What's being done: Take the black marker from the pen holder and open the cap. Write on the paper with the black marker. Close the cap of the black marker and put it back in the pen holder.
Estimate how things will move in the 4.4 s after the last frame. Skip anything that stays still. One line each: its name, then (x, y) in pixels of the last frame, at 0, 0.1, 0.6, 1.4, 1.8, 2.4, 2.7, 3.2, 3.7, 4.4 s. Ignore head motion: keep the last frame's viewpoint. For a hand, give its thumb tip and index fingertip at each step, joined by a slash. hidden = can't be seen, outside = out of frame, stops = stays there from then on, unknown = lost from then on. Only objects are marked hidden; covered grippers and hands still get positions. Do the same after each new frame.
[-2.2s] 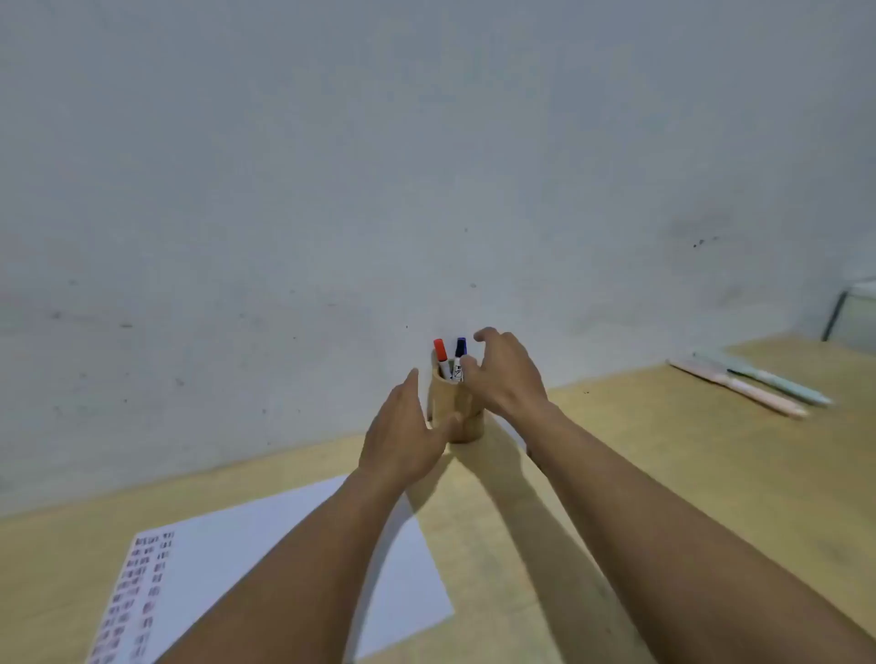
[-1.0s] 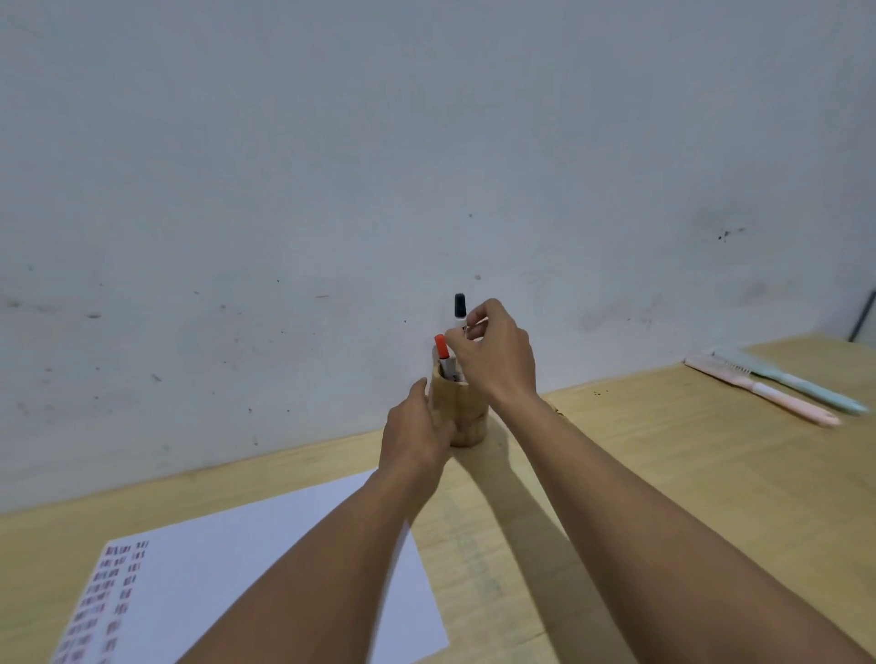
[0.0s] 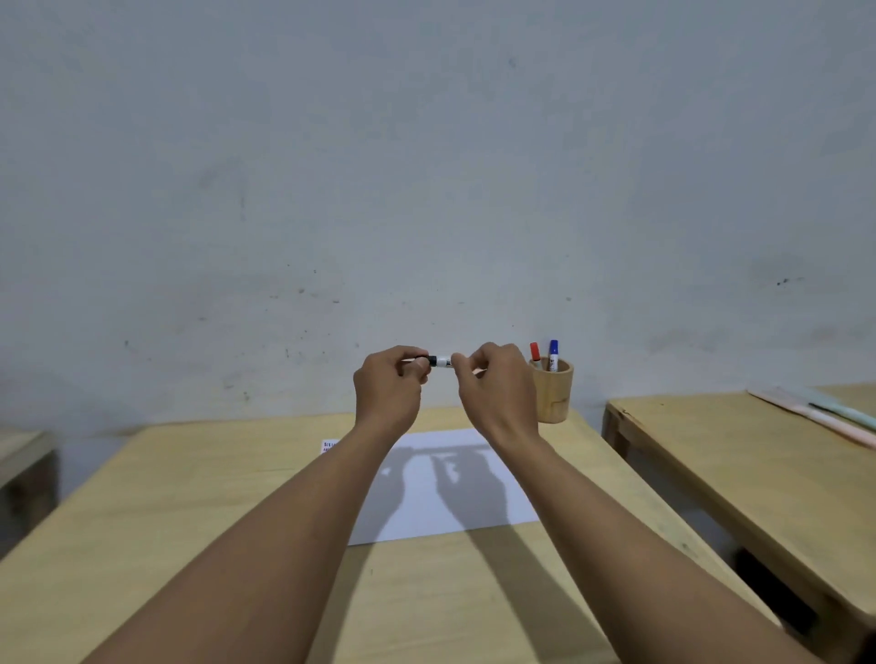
black marker: (458, 363) (459, 365) (440, 372) (374, 464) (370, 470) (378, 467) (385, 447) (416, 424) (439, 412) (436, 408)
black marker cap: (430, 361) (420, 362) (379, 381) (321, 447) (296, 475) (296, 475) (296, 470) (333, 426) (386, 411) (423, 399)
left hand: (418, 362)/(430, 359) (409, 363)/(420, 360) (363, 379)/(376, 387) (289, 476)/(297, 462) (288, 502)/(275, 480) (286, 500)/(275, 480) (299, 472)/(303, 444) (324, 424)/(331, 421) (376, 411)/(383, 407) (411, 388)/(420, 388)
right hand: (459, 355)/(467, 377) (448, 354)/(451, 391) (403, 378)/(400, 383) (346, 486)/(355, 500) (342, 496)/(355, 509) (348, 491)/(360, 510) (347, 464)/(358, 472) (383, 422)/(383, 433) (408, 403)/(407, 413) (446, 398)/(448, 395)

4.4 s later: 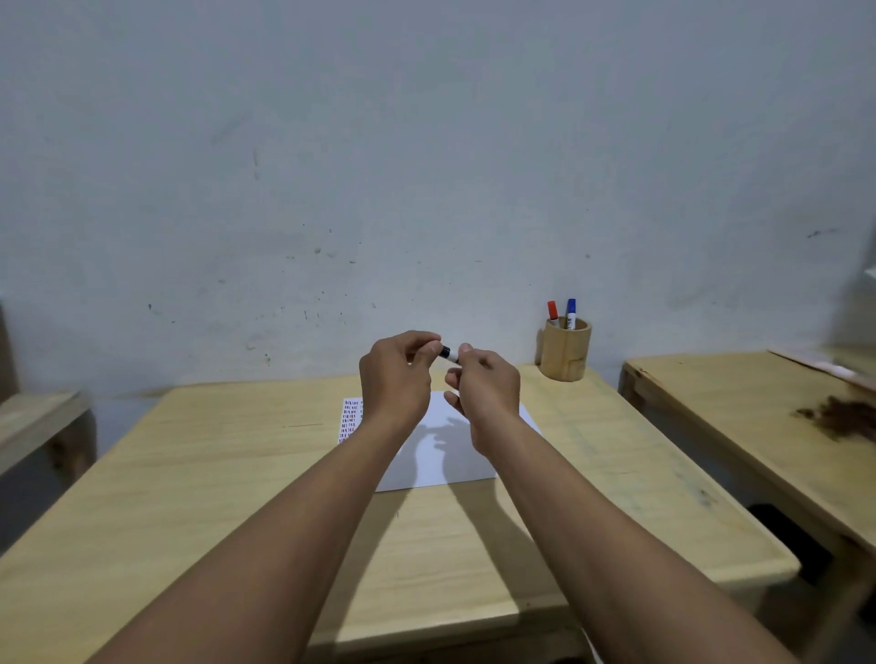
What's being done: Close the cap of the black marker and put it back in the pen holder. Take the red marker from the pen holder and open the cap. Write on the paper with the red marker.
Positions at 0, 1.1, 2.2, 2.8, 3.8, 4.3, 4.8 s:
black marker: (457, 360) (590, 292) (565, 311) stops
black marker cap: (443, 352) (605, 260) (563, 293) stops
red marker: (554, 319) (554, 319) (557, 314) (560, 279) (498, 294) (445, 330) (402, 393)
red marker cap: (552, 309) (552, 309) (555, 306) (553, 268) (454, 296) (362, 352) (320, 433)
left hand: (432, 340)/(441, 341) (578, 354)/(539, 328) (554, 364)/(552, 342) (529, 334)/(512, 310) (438, 293)/(446, 294) (360, 343)/(355, 346) (309, 423)/(320, 416)
right hand: (466, 351)/(468, 349) (595, 279)/(596, 275) (560, 314)/(559, 317) (559, 275)/(550, 272) (468, 287)/(457, 305) (411, 343)/(403, 347) (372, 413)/(374, 420)

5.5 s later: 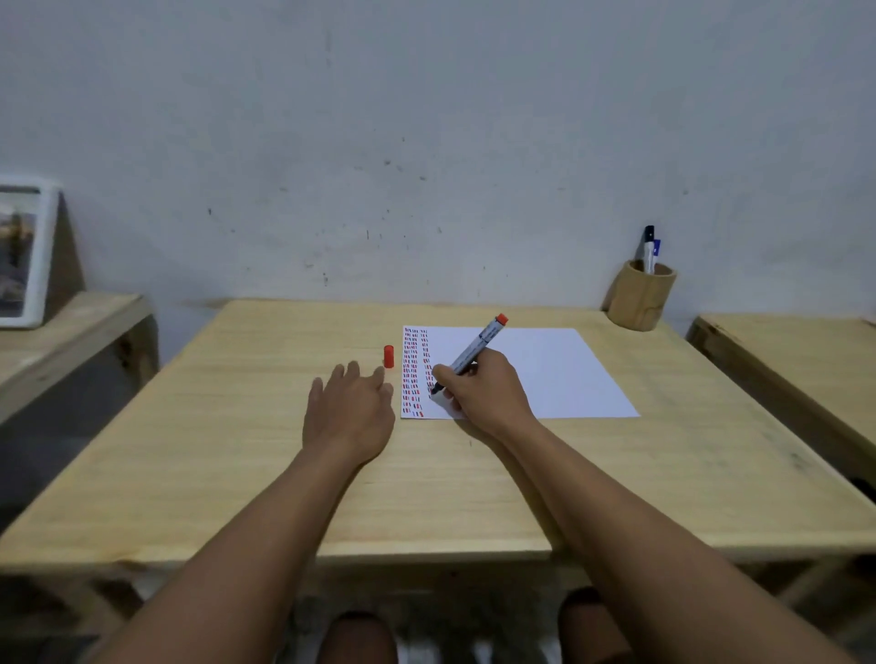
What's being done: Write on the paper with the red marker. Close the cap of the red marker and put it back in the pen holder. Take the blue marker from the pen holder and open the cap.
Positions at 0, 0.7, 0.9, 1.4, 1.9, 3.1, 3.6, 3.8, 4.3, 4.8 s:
red marker: (471, 352) (468, 354) (478, 350) (498, 332) (535, 305) (620, 276) (687, 236) (688, 228) (639, 262) (639, 262)
red marker cap: (389, 356) (389, 356) (389, 356) (386, 351) (453, 308) (601, 254) (694, 199) (715, 198) (641, 247) (641, 247)
left hand: (380, 383)/(378, 369) (385, 385)/(378, 360) (382, 386)/(378, 367) (390, 349)/(392, 334) (445, 300)/(451, 299) (607, 229)/(609, 230) (638, 276)/(619, 260) (656, 297)/(613, 266) (655, 297)/(639, 287) (668, 301)/(635, 278)
right hand: (441, 369)/(452, 386) (441, 375)/(452, 388) (447, 367)/(454, 387) (464, 340)/(463, 350) (513, 304)/(501, 311) (620, 280)/(617, 274) (687, 231)/(682, 252) (694, 218)/(686, 233) (668, 254)/(662, 269) (651, 265)/(652, 261)

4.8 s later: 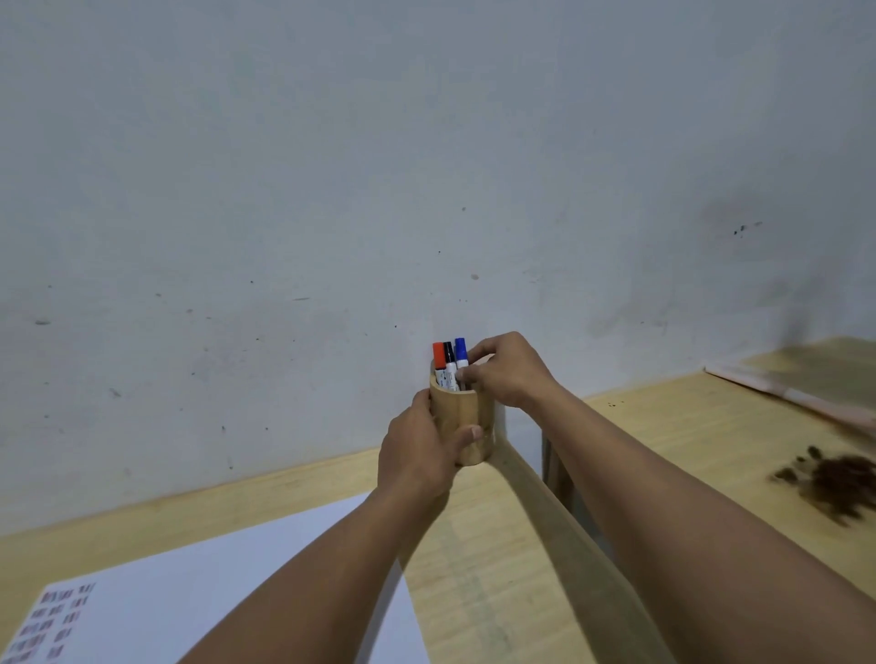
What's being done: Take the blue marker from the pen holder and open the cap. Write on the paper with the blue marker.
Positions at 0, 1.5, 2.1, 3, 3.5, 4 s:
blue marker: (463, 367) (244, 507) (150, 566) outside outside outside
blue marker cap: (460, 348) (106, 540) outside outside stops
left hand: (485, 424)/(445, 393) (79, 538)/(113, 526) outside outside outside outside
right hand: (460, 372)/(461, 365) (145, 519)/(159, 593) (34, 607)/(10, 647) outside outside outside

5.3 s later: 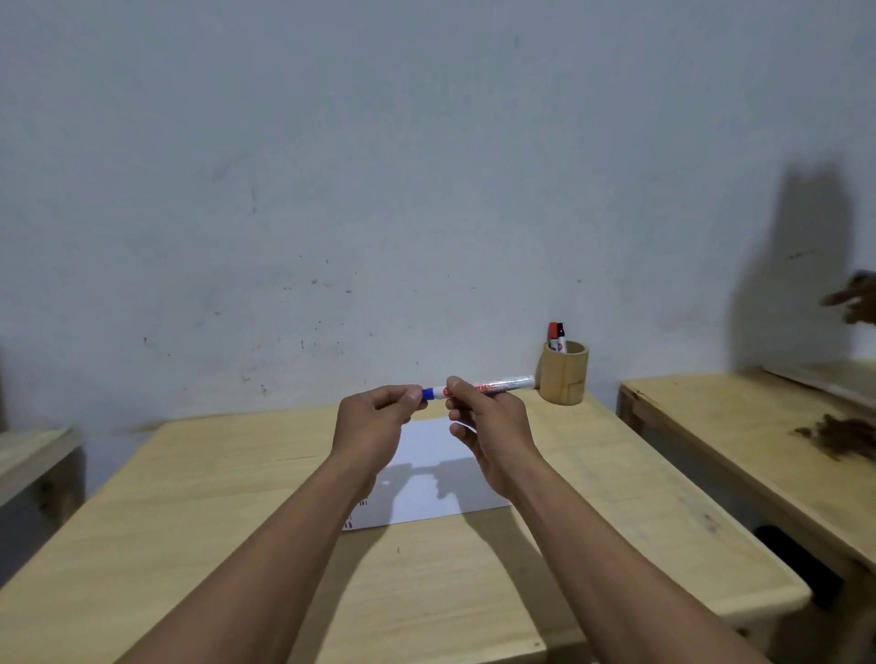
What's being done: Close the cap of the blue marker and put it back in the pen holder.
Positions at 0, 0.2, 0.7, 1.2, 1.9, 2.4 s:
blue marker: (480, 387) (489, 377) (486, 376) (556, 323) (576, 331) (569, 342)
blue marker cap: (427, 394) (441, 385) (464, 361) (548, 292) (576, 312) (567, 328)
left hand: (414, 387)/(423, 390) (429, 380)/(433, 379) (454, 344)/(457, 346) (516, 345)/(508, 340) (579, 377)/(557, 363) (574, 379)/(552, 362)
right hand: (450, 382)/(445, 394) (463, 372)/(455, 381) (484, 385)/(475, 378) (553, 319)/(550, 330) (569, 338)/(578, 349) (578, 342)/(578, 349)

